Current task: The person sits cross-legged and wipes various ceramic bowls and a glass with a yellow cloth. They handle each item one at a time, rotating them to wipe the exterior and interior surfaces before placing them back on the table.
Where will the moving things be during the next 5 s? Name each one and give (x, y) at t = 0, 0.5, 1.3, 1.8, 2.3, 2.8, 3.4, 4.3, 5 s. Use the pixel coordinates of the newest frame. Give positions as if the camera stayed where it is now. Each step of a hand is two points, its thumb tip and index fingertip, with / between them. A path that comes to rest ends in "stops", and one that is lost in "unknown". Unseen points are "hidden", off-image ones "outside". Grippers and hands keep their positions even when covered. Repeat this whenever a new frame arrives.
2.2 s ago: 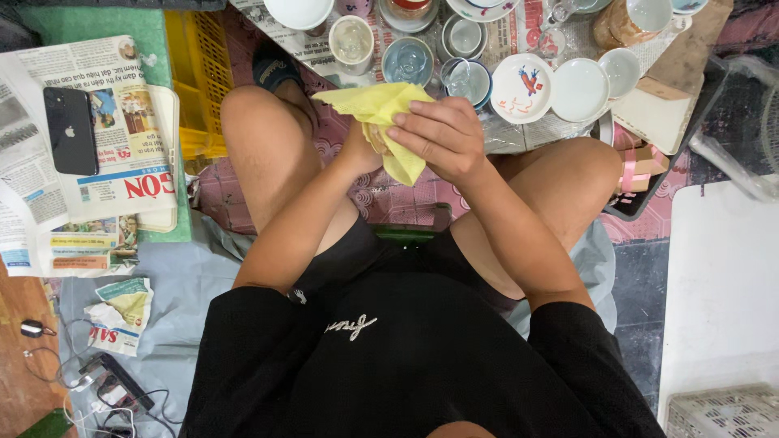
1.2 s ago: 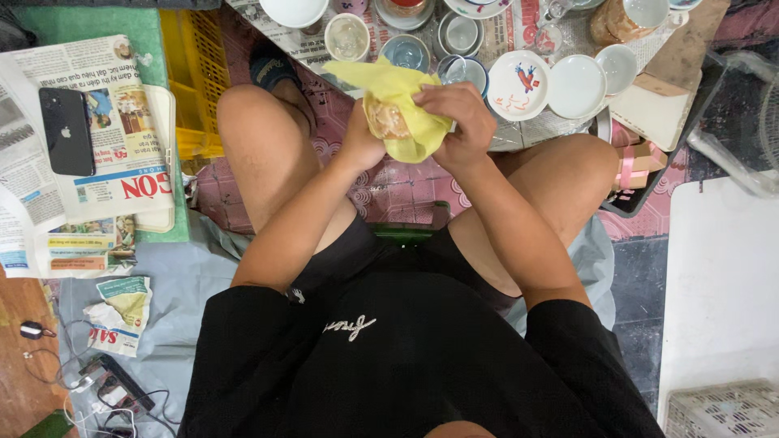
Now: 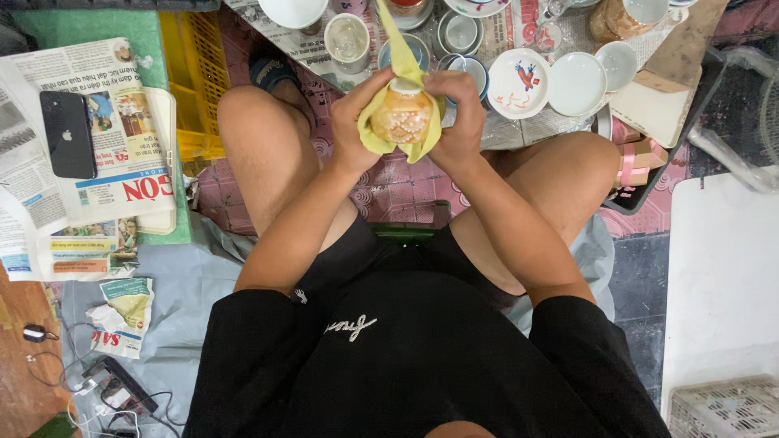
yellow cloth: (399, 67) (390, 111) (394, 87) (405, 106) (398, 95) (415, 73) (427, 113) (430, 109) (435, 145)
orange patterned ceramic cup: (403, 112) (385, 121) (393, 119) (383, 106) (383, 109) (407, 107) (405, 131) (410, 131) (419, 101)
left hand: (405, 112)/(394, 65) (406, 119)/(403, 96) (410, 125)/(410, 108) (402, 112)/(409, 95) (411, 124)/(409, 98) (426, 129)/(404, 73) (392, 112)/(414, 67) (416, 162)/(401, 55) (427, 145)/(400, 56)
right hand: (406, 104)/(434, 86) (394, 128)/(397, 122) (407, 124)/(421, 130) (416, 115)/(411, 81) (421, 112)/(404, 81) (425, 85)/(431, 49) (429, 93)/(428, 75) (425, 92)/(438, 81) (413, 102)/(428, 73)

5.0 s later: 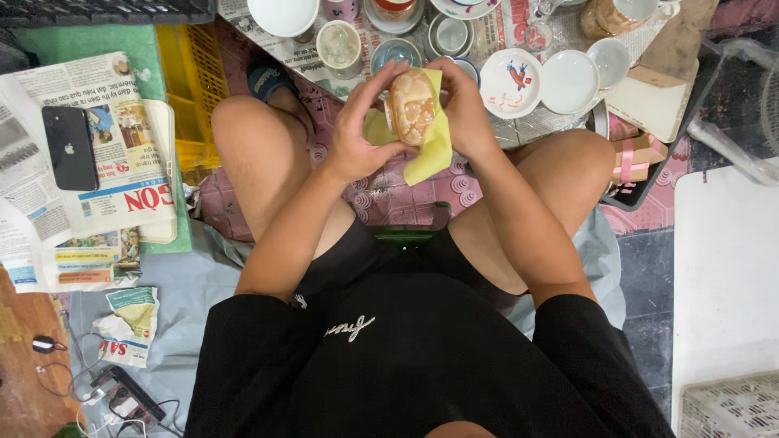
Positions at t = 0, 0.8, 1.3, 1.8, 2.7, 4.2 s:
yellow cloth: (430, 148) (414, 128) (400, 112) (385, 109) (399, 104) (398, 100)
orange patterned ceramic cup: (411, 106) (408, 97) (396, 81) (368, 100) (370, 92) (370, 88)
left hand: (420, 149)/(389, 63) (416, 144)/(397, 69) (403, 124)/(387, 69) (332, 87)/(383, 77) (354, 124)/(379, 82) (351, 101)/(381, 81)
right hand: (406, 108)/(420, 78) (427, 102)/(435, 95) (415, 143)/(421, 112) (389, 142)/(393, 128) (402, 133)/(403, 118) (409, 130)/(413, 119)

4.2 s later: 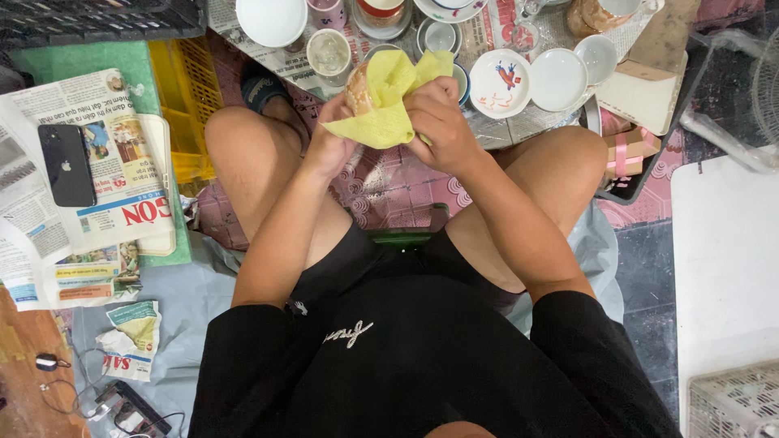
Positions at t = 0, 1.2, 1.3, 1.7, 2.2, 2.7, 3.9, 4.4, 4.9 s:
yellow cloth: (387, 103) (392, 102) (391, 102) (391, 101) (391, 99) (394, 102) (382, 125) (392, 143) (396, 150)
left hand: (342, 106)/(372, 86) (342, 97)/(373, 85) (341, 98)/(373, 92) (361, 120)/(366, 97) (377, 128)/(376, 81) (393, 123)/(361, 58) (333, 106)/(386, 92) (341, 120)/(394, 119) (378, 132)/(399, 116)
right hand: (400, 133)/(403, 121) (403, 129)/(403, 115) (403, 130)/(402, 118) (402, 128)/(403, 118) (402, 125)/(404, 113) (404, 125)/(405, 115) (408, 99)/(412, 83) (407, 113)/(404, 103) (406, 120)/(400, 109)

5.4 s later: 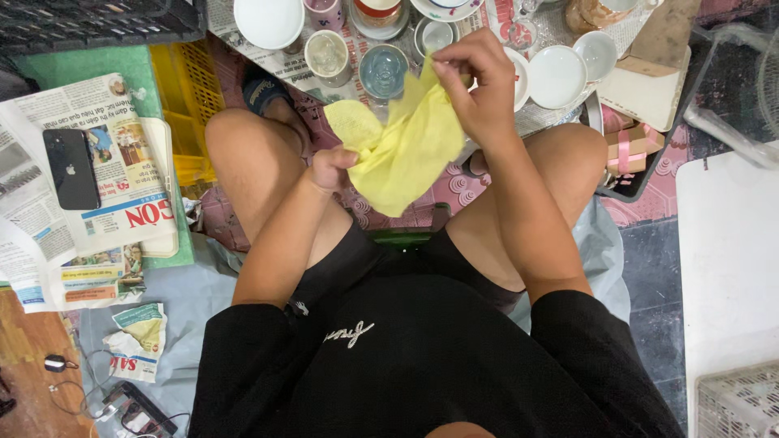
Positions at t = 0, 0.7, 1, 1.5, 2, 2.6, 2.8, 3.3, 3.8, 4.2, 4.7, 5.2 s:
yellow cloth: (402, 146) (363, 109) (353, 108) (366, 124) (380, 114) (392, 111) (383, 117) (374, 132) (382, 120) (387, 117) (386, 116) (381, 121)
left hand: (353, 155)/(386, 140) (340, 111)/(375, 92) (330, 99)/(366, 81) (342, 94)/(385, 86) (356, 114)/(369, 62) (381, 124)/(358, 61) (380, 120)/(365, 67) (363, 106)/(376, 105) (381, 116)/(383, 86) (381, 119)/(372, 70) (395, 120)/(369, 60) (388, 122)/(377, 77)
right hand: (433, 72)/(435, 62) (402, 143)/(395, 133) (397, 175)/(379, 148) (381, 141)/(375, 120) (387, 142)/(397, 123) (400, 132)/(410, 117) (395, 132)/(408, 121) (384, 144)/(404, 126) (397, 134)/(409, 120) (408, 127)/(412, 118) (406, 121)/(413, 116) (399, 129)/(412, 125)

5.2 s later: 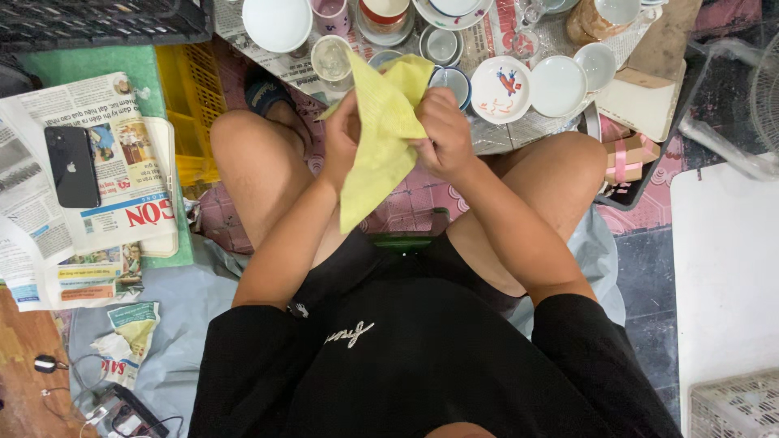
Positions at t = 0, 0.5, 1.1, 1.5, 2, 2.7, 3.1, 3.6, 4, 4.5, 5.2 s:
yellow cloth: (383, 128) (373, 143) (373, 135) (366, 149) (381, 141) (387, 128) (379, 130) (384, 144) (380, 116) (363, 103) (378, 104)
left hand: (390, 129)/(379, 85) (366, 115)/(387, 99) (355, 125)/(371, 100) (366, 126)/(381, 110) (389, 155)/(393, 122) (404, 150)/(402, 121) (392, 142)/(397, 118) (393, 145)/(404, 117) (386, 137)/(385, 108) (371, 124)/(373, 110) (387, 139)/(375, 106)
right hand: (402, 136)/(414, 132) (394, 154)/(391, 102) (411, 155)/(393, 70) (384, 194)/(370, 105) (397, 158)/(380, 99) (415, 135)/(407, 69) (403, 159)/(407, 71) (417, 126)/(430, 70) (408, 146)/(410, 123) (388, 150)/(389, 121) (389, 151)/(412, 135)

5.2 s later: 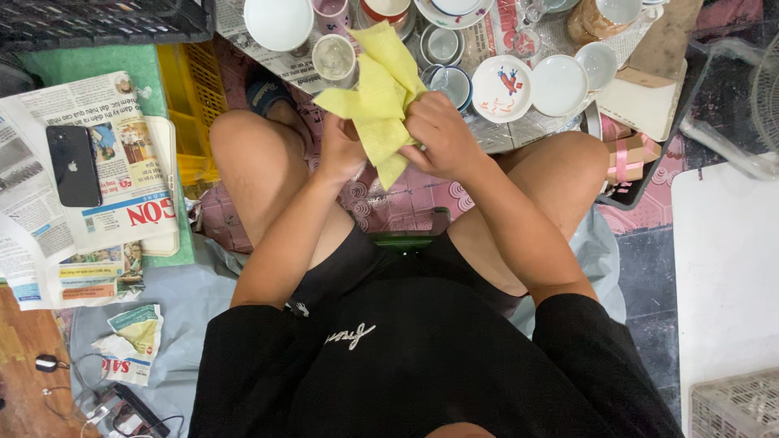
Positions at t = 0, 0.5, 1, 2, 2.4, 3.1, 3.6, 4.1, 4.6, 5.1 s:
yellow cloth: (380, 102) (377, 103) (380, 103) (388, 99) (377, 97) (380, 101) (389, 97) (399, 98) (385, 118) (381, 130)
left hand: (388, 137)/(377, 104) (360, 107)/(380, 96) (365, 116)/(376, 97) (384, 133)/(380, 91) (364, 111)/(386, 104) (371, 118)/(373, 95) (388, 132)/(380, 93) (404, 142)/(387, 81) (361, 133)/(385, 96) (393, 140)/(403, 113)
right hand: (391, 150)/(414, 134) (381, 157)/(410, 140) (390, 154)/(414, 137) (393, 145)/(415, 128) (381, 156)/(407, 140) (389, 151)/(415, 135) (404, 136)/(419, 127) (422, 140)/(407, 115) (418, 155)/(401, 107) (388, 171)/(386, 104)

